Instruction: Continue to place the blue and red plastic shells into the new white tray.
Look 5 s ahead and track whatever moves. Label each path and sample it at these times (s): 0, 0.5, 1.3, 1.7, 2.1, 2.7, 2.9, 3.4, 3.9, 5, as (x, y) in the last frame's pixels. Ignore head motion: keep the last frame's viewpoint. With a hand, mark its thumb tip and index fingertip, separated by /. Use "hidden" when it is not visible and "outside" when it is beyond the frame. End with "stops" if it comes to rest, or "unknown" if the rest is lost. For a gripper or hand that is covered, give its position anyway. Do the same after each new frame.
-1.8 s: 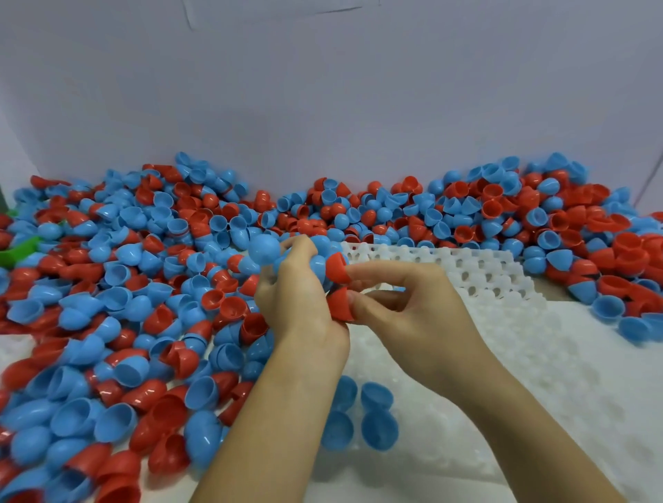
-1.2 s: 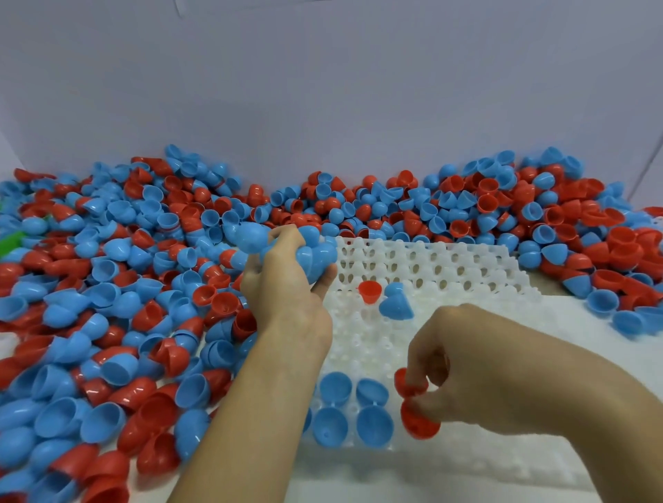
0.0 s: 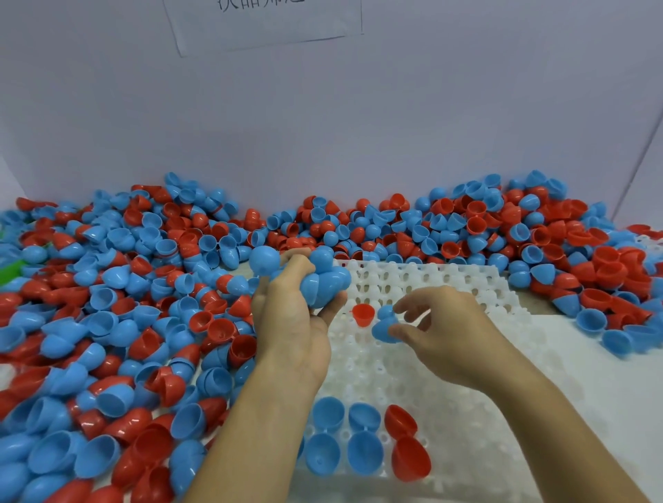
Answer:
bunch of mostly blue plastic shells: (309, 275) (313, 274) (296, 273) (287, 275) (291, 275) (327, 272) (334, 275) (338, 279) (331, 277) (323, 272)
small blue half shell: (382, 332) (397, 300) (398, 308) (358, 257) hidden hidden hidden hidden hidden hidden
blue hinged plastic shell: hidden hidden hidden hidden hidden hidden hidden (356, 294) (359, 289) (375, 315)
left hand: (313, 261)/(308, 249) (322, 259)/(318, 251) (300, 264)/(296, 252) (296, 269)/(290, 255) (298, 267)/(293, 254) (334, 265)/(342, 244) (348, 265)/(354, 253) (351, 270)/(356, 257) (337, 268)/(345, 253) (341, 270)/(346, 252)
right hand: (383, 322)/(388, 303) (384, 309)/(384, 277) (389, 314)/(378, 296) (353, 285)/(347, 251) (330, 265)/(318, 226) (358, 255)/(342, 245) (371, 271)/(356, 251) (368, 292)/(358, 248) (365, 293)/(358, 279) (364, 285)/(355, 307)

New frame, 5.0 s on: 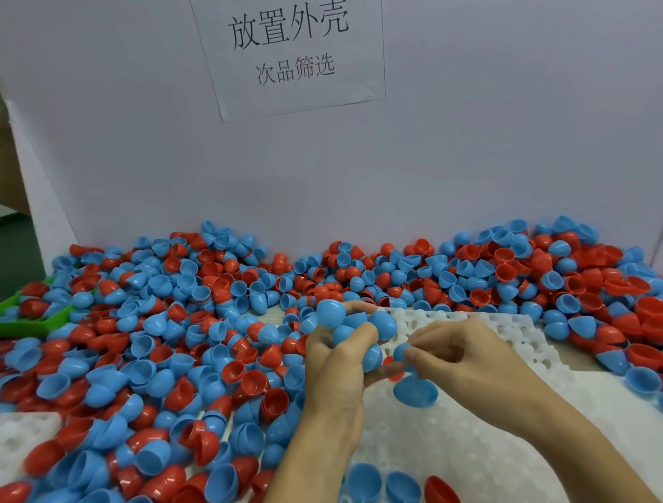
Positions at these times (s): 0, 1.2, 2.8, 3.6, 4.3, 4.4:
bunch of mostly blue plastic shells: (356, 329) (340, 327) (357, 331) (392, 347) (387, 342) (385, 341)
blue hinged plastic shell: (412, 380) (419, 345) outside stops
blue hinged plastic shell: hidden hidden hidden (394, 338) (426, 338) (431, 339)
left hand: (373, 325)/(380, 310) (356, 321)/(357, 307) (370, 325)/(373, 309) (427, 350)/(428, 332) (412, 356)/(411, 320) (406, 350)/(407, 317)
right hand: (397, 342)/(389, 366) (415, 344)/(414, 345) outside/(476, 500) (411, 321)/(394, 326) (421, 336)/(408, 337) (421, 340)/(411, 330)

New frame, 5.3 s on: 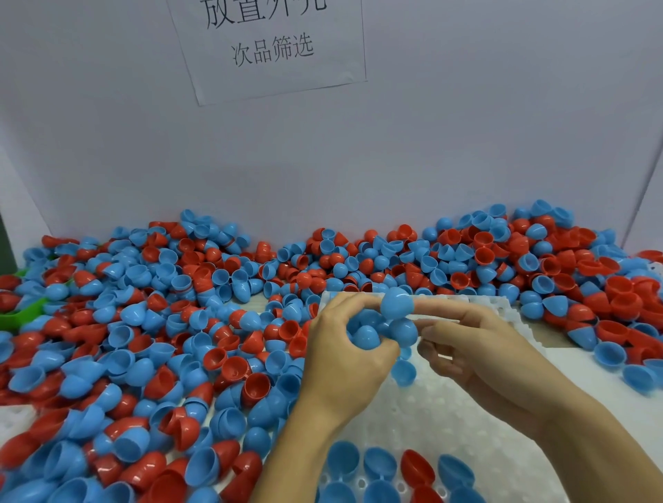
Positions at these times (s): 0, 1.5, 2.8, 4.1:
bunch of mostly blue plastic shells: (366, 327) (365, 323) (363, 323) (343, 315)
blue hinged plastic shell: (400, 316) outside (507, 497) (507, 497)
small blue half shell: hidden hidden (405, 326) (459, 358)
left hand: (391, 333)/(400, 303) (387, 327)/(393, 304) (392, 322)/(396, 298) (366, 331)/(369, 300)
right hand: (414, 330)/(385, 307) (493, 493)/(475, 472) (406, 317)/(392, 296) (440, 350)/(433, 335)

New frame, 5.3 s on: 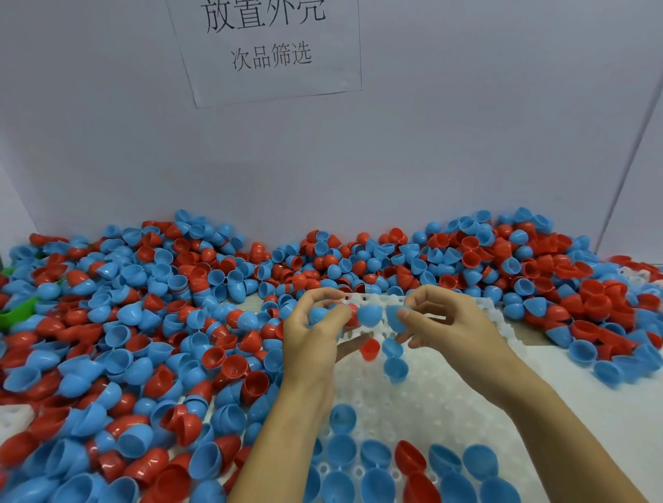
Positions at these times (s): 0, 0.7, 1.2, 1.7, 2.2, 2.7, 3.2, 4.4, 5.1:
bunch of mostly blue plastic shells: (329, 316) (348, 329) (353, 330) (358, 333) (343, 329) (312, 320) (304, 317) (293, 317) (268, 316)
small blue half shell: (343, 418) (343, 418) (343, 418) (343, 418) (343, 418) (343, 418) (387, 330) (329, 285) hidden
blue hinged plastic shell: (383, 316) (384, 314) (420, 325) (536, 475) (533, 490) (527, 485) (520, 479) stops
small red half shell: (351, 315) (363, 331) (372, 342) (377, 341) (364, 333) (330, 321) (322, 318) (312, 322) (289, 316)
left hand: (351, 306)/(352, 298) (380, 313)/(384, 311) (382, 316)/(387, 316) (384, 317)/(391, 315) (371, 309)/(377, 307) (330, 296)/(333, 297) (321, 294)/(321, 294) (314, 296)/(316, 298) (284, 297)/(286, 292)
right hand: (394, 308)/(397, 317) (391, 311)/(389, 303) (418, 325)/(409, 310) (517, 465)/(511, 454) (521, 477)/(501, 457) (355, 395)/(331, 374) (390, 319)/(373, 313) (326, 292)/(324, 282) (308, 389)/(298, 368)

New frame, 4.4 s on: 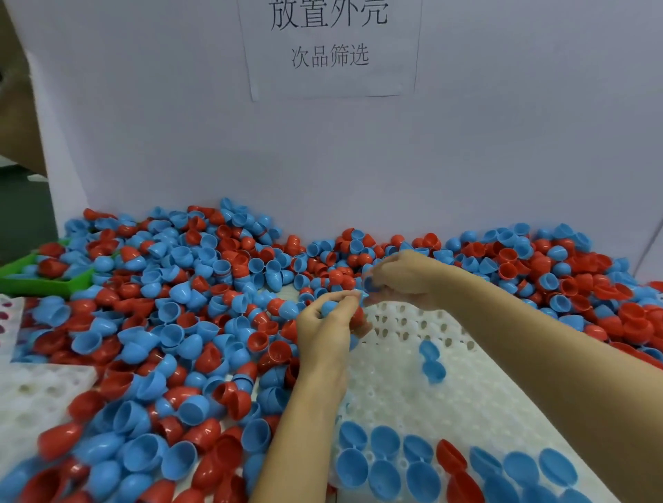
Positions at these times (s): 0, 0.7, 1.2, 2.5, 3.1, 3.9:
bunch of mostly blue plastic shells: (340, 311) (316, 308) (319, 310) (384, 309) (386, 308) (371, 313)
small blue half shell: hidden (356, 379) (338, 269) hidden hidden hidden
blue hinged plastic shell: hidden hidden hidden (412, 309) (442, 293) (416, 324)
small red half shell: (357, 317) (335, 310) (340, 311) (416, 326) (415, 317) (395, 331)
left hand: (359, 293)/(364, 295) (330, 291)/(335, 286) (334, 292)/(340, 290) (413, 309)/(420, 292) (420, 306)/(417, 285) (391, 314)/(397, 307)
right hand: (368, 290)/(363, 280) (350, 381)/(339, 360) (343, 268)/(338, 246) (418, 312)/(410, 310) (463, 285)/(447, 285) (438, 334)/(401, 311)

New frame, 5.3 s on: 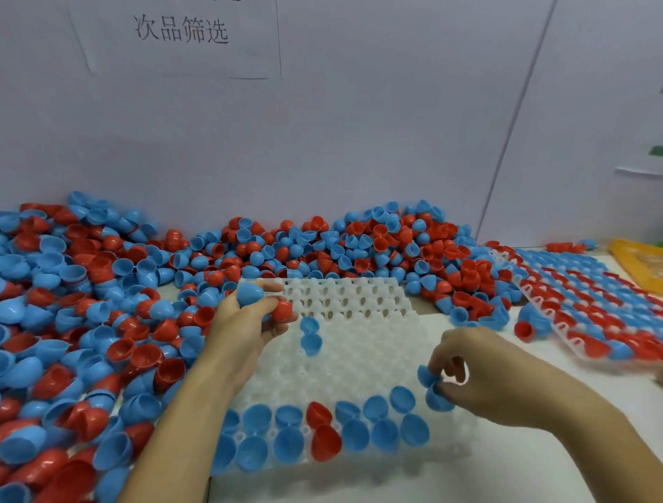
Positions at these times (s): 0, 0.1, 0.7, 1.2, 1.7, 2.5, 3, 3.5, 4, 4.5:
bunch of mostly blue plastic shells: (256, 299) (259, 299) (258, 298) (250, 298) (275, 301) (285, 302) (254, 292) (200, 301) (219, 301) (246, 309)
blue hinged plastic shell: (310, 336) (310, 336) (310, 336) (310, 337) (406, 336) (461, 409) stops
blue hinged plastic shell: (434, 390) (432, 407) (438, 418) (438, 418) (438, 418) (438, 418) hidden hidden hidden hidden
small red half shell: (282, 311) (286, 310) (285, 309) (278, 308) (304, 310) (313, 314) (290, 299) (322, 319) hidden hidden
small blue half shell: hidden hidden hidden hidden (250, 286) (250, 286) (250, 286) (250, 286) (250, 286) (285, 283)
left hand: (275, 298)/(282, 287) (279, 296)/(284, 285) (279, 298)/(286, 286) (271, 295)/(277, 285) (297, 299)/(303, 286) (306, 303)/(312, 289) (280, 284)/(288, 279) (228, 273)/(222, 295) (215, 273)/(226, 281) (245, 282)/(269, 278)
right hand: (423, 386)/(416, 374) (423, 405)/(412, 389) (423, 378)/(410, 378) (316, 334)/(314, 329) (401, 333)/(400, 332) (449, 391)/(431, 376) (281, 299)/(278, 294) (312, 325)/(302, 320) (254, 290)/(243, 262) (273, 286)/(270, 269)

